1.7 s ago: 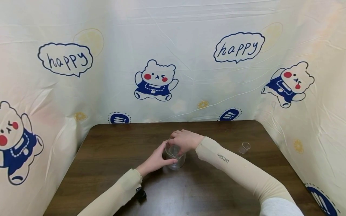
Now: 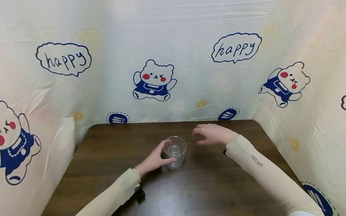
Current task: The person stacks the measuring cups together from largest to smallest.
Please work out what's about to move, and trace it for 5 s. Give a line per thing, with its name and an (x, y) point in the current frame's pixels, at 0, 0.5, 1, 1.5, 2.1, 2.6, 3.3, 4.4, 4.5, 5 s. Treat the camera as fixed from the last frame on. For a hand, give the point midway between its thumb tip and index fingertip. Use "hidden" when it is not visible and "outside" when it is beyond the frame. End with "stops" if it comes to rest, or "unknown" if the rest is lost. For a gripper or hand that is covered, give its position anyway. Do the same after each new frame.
small clear measuring cup: (242, 147) (242, 147) (242, 147) (242, 147) (242, 147) (242, 147) (242, 146) (240, 147) (239, 147) (234, 147)
right hand: (191, 141) (202, 139) (217, 137) (229, 139) (238, 143) (239, 147) (239, 148) (236, 149) (235, 149) (229, 147)

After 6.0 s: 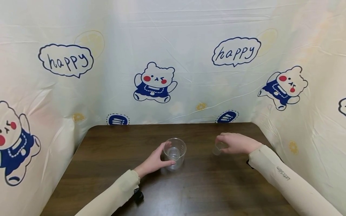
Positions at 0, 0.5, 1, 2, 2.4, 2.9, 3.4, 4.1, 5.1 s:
small clear measuring cup: (219, 148) (214, 147) (208, 146) (197, 140) (189, 139) (182, 143) (176, 146) (174, 150) (173, 152)
right hand: (214, 148) (209, 147) (204, 146) (193, 140) (184, 140) (177, 143) (171, 146) (168, 150) (168, 151)

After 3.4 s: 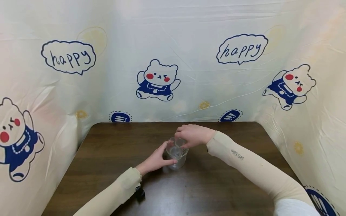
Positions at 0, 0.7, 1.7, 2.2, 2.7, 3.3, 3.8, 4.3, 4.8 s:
small clear measuring cup: (179, 145) (176, 149) (176, 151) stops
right hand: (174, 145) (171, 149) (170, 150) (169, 151) (170, 147) (179, 144) (193, 143) (200, 144) (203, 146)

